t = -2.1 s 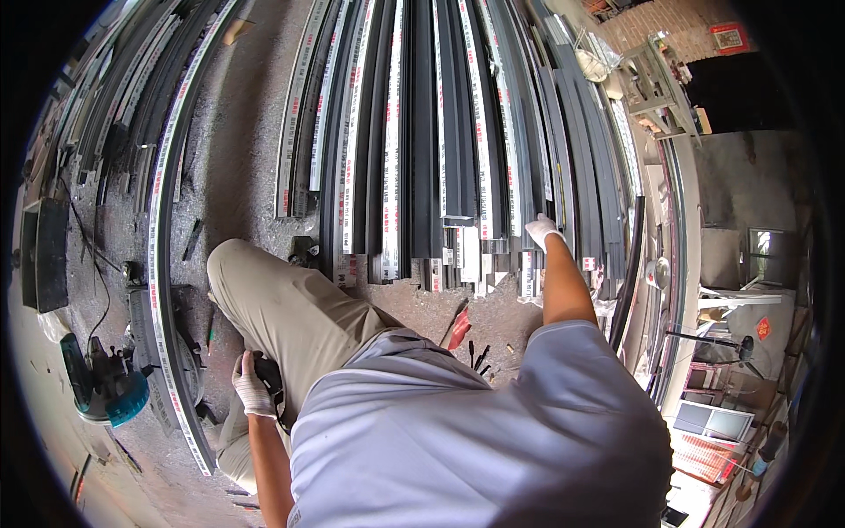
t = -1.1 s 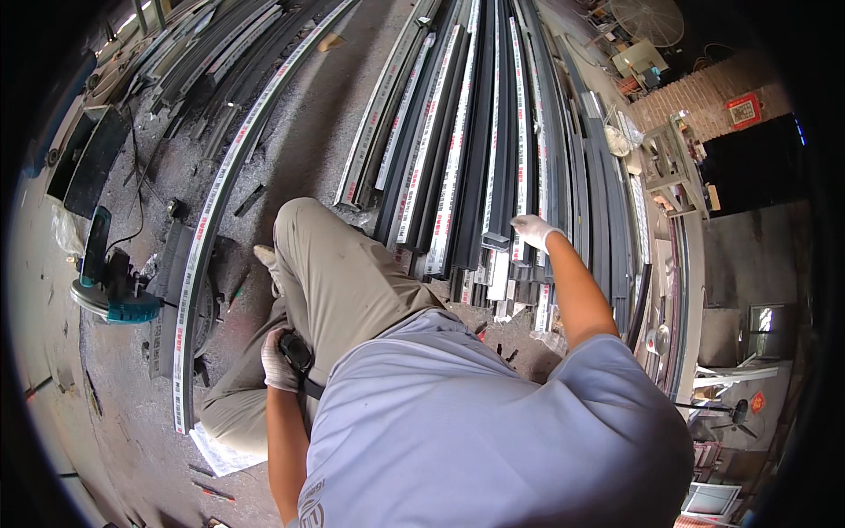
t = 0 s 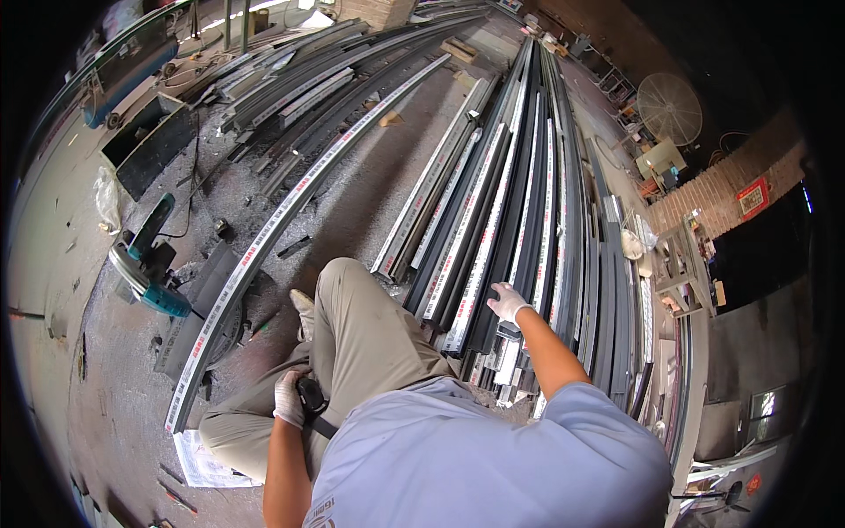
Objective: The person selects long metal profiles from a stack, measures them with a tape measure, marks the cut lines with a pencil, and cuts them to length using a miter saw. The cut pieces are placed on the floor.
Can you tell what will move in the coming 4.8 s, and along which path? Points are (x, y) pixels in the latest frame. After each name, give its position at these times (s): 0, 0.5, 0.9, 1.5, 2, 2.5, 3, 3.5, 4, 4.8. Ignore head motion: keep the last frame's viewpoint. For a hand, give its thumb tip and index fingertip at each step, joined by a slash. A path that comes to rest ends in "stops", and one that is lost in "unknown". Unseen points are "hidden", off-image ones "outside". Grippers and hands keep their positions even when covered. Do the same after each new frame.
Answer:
long metal profile with printed white film: (269, 230) (269, 230) (269, 230) (269, 230) (269, 230) (269, 230) (269, 230) (299, 210) (312, 181) (390, 180)
black tape measure with green blade: (310, 392) (303, 407) (301, 400) (298, 397) (297, 394) (298, 380) (263, 343) stops
left hand: (297, 371)/(306, 368) (286, 384)/(295, 385) (292, 381)/(301, 380) (286, 378)/(296, 375) (285, 372)/(295, 370) (281, 364)/(291, 363) (267, 337)/(259, 345) (199, 389)/(178, 374) (196, 421)/(170, 407) (263, 524)/(231, 506)
right hand: (490, 300)/(495, 285) (431, 293)/(462, 279) (424, 297)/(458, 279) (441, 289)/(475, 280) (459, 285)/(474, 281) (447, 289)/(466, 283) (405, 297)/(404, 284) (394, 303)/(394, 288) (351, 278)/(362, 267) (343, 261)/(321, 262)

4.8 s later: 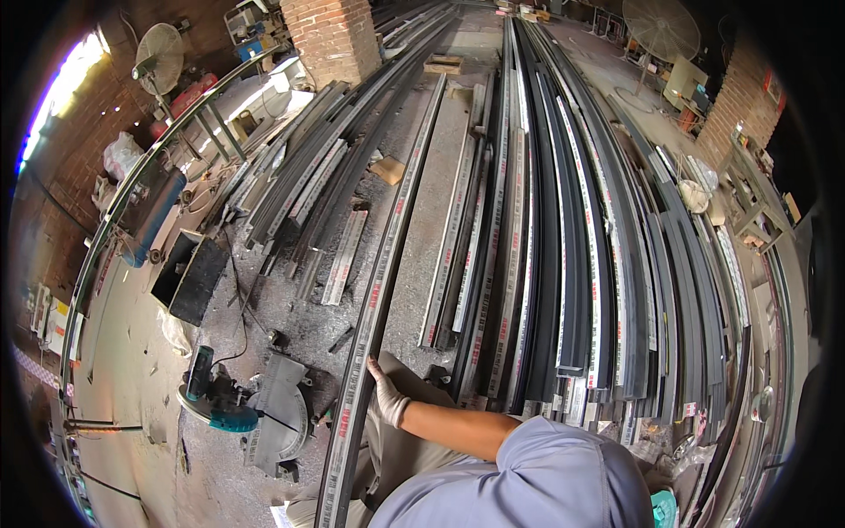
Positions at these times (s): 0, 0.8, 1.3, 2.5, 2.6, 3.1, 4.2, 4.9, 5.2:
long metal profile with printed white film: (387, 264) (484, 261) (519, 199) (470, 262) stops
shorter gray metal profile with printed film: (512, 264) (512, 264) (512, 264) (512, 264) (512, 264) (512, 264) hidden hidden (416, 307)
left hand: outside (359, 484)/(341, 461) (443, 359)/(421, 338) outside outside (314, 517)/(294, 521) (315, 504)/(299, 510) (360, 422)/(338, 404) (357, 434)/(322, 419)
right hand: (370, 356)/(357, 357) (495, 245)/(472, 256) (450, 290)/(473, 281) (459, 326)/(456, 303) (442, 339)/(437, 315) (497, 337)/(501, 312) (499, 322)/(501, 324) (414, 321)/(400, 346) (366, 369)/(362, 380)

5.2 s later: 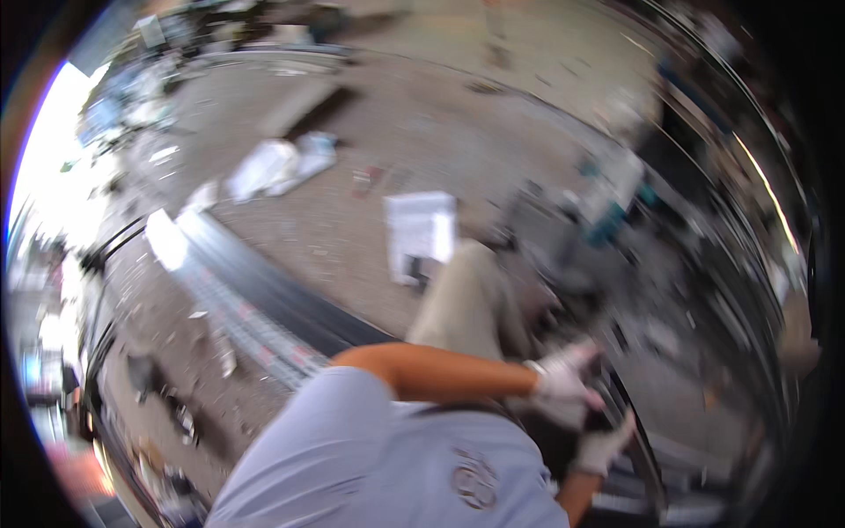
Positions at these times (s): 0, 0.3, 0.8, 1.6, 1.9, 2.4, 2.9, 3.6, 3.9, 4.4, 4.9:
shorter gray metal profile with printed film: (631, 429) (616, 422) (586, 388) (519, 312) (528, 322) (526, 331) (551, 358) (601, 316) (546, 319) (497, 337) (483, 332)
left hand: (598, 409)/(604, 356) (593, 386)/(580, 340) (516, 346)/(516, 294) (448, 259)/(462, 258) (434, 243)/(448, 254) (450, 266)/(452, 290) (513, 356)/(537, 315) (500, 321)/(510, 278) (471, 336)/(470, 293) (445, 353)/(434, 312) (444, 351)/(429, 312)
right hand: (633, 414)/(619, 399) (638, 425)/(623, 413) (679, 450)/(673, 436) (619, 354)/(598, 348) (570, 384)/(580, 382) (555, 379)/(581, 350) (555, 386)/(586, 358) (579, 371)/(589, 363) (557, 319)/(559, 316) (566, 325)/(570, 322) (536, 318)/(549, 309)

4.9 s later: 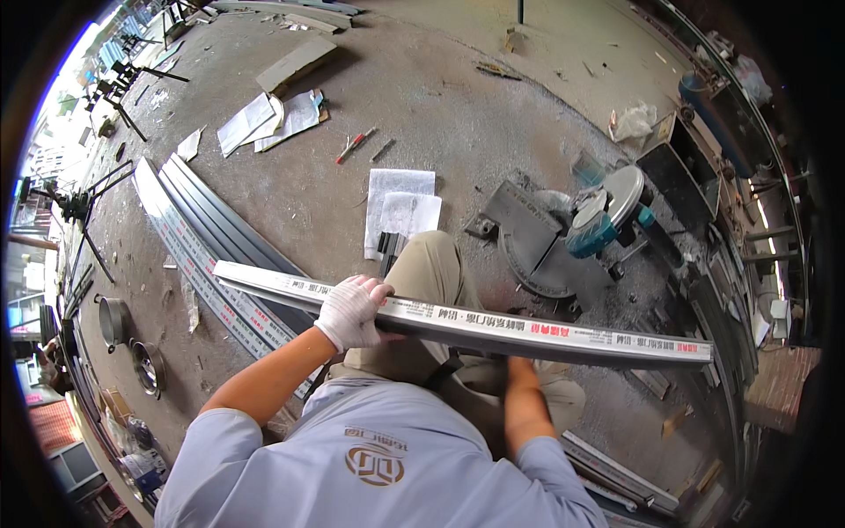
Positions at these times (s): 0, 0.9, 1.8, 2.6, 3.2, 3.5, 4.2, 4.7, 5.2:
shorter gray metal profile with printed film: (442, 322) (463, 318) (451, 310) (472, 341) (437, 307) stops
black tape measure with green blade: hidden hidden (550, 379) (550, 430) (506, 337) (503, 342) (502, 353) (545, 394) (539, 400)
green and tan pencil: hidden hidden (576, 405) (584, 471) (528, 358) (512, 363) (516, 369) (568, 390) (560, 394)
left hand: (398, 336)/(388, 293) (413, 332)/(411, 290) (475, 363)/(481, 334) (467, 361)/(481, 335) (497, 317)/(499, 314) (497, 333)/(501, 309) (490, 345)/(489, 332) (470, 284)/(471, 281) (265, 153)/(268, 165)
right hand: (506, 313)/(521, 306) (518, 306)/(530, 305) (573, 386)/(575, 360) (589, 463)/(588, 394) (495, 342)/(522, 322) (489, 347)/(514, 326) (501, 366)/(517, 336) (548, 383)/(562, 377) (542, 385)/(555, 382)

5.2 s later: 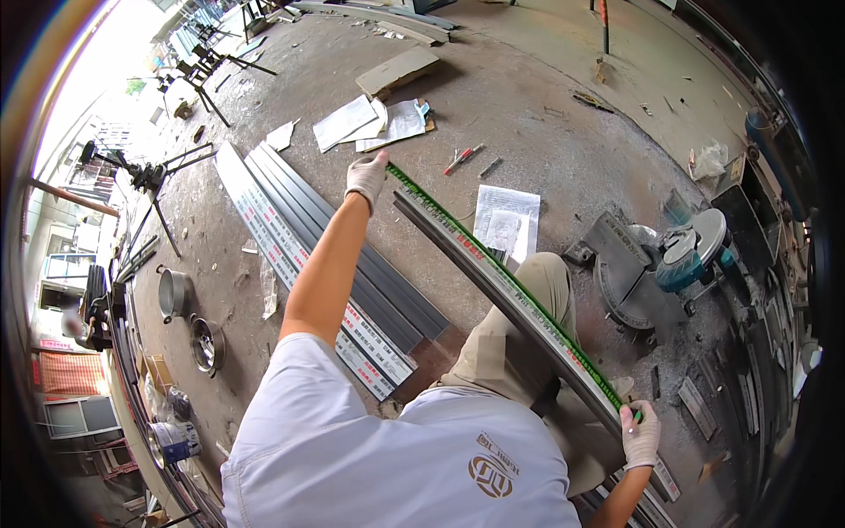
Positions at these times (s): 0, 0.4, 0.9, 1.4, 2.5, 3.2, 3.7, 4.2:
shorter gray metal profile with printed film: (541, 330) (544, 326) (547, 342) (573, 375) (548, 345) (553, 347) (549, 338) (570, 366)
black tape measure with green blade: (634, 417) (631, 422) (628, 421) (621, 430) (632, 424) (626, 406) (629, 418) (631, 430)
green and tan pencil: (636, 420) (633, 425) (626, 427) (614, 430) (632, 426) (628, 409) (629, 399) (618, 396)
left hand: (391, 153)/(391, 165) (410, 179)/(402, 191) (407, 178)/(396, 173) (563, 390)/(597, 378) (570, 396)/(598, 394) (576, 395)/(593, 396) (574, 386)/(585, 383) (549, 357)/(580, 366)
right hand: (623, 410)/(633, 409) (620, 416)/(631, 413) (617, 417)/(628, 416) (608, 422)/(621, 418) (622, 419)/(638, 413) (625, 382)/(629, 373) (627, 373)/(624, 360) (603, 375)/(608, 373)

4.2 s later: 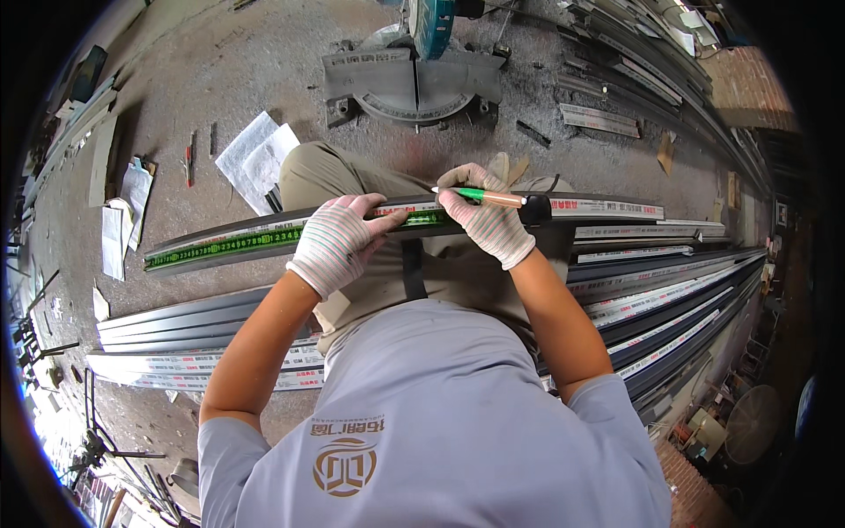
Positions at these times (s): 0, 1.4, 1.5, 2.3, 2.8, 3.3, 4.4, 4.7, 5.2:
shorter gray metal profile with printed film: (409, 215) (426, 210) (411, 212) (394, 217) stops
green and tan pencil: (481, 195) (428, 199) (446, 196) stops
left hand: (371, 237)/(406, 214) (369, 241)/(388, 214) stops
right hand: (442, 194)/(444, 187) (409, 212)/(406, 203) (417, 209)/(413, 200) stops

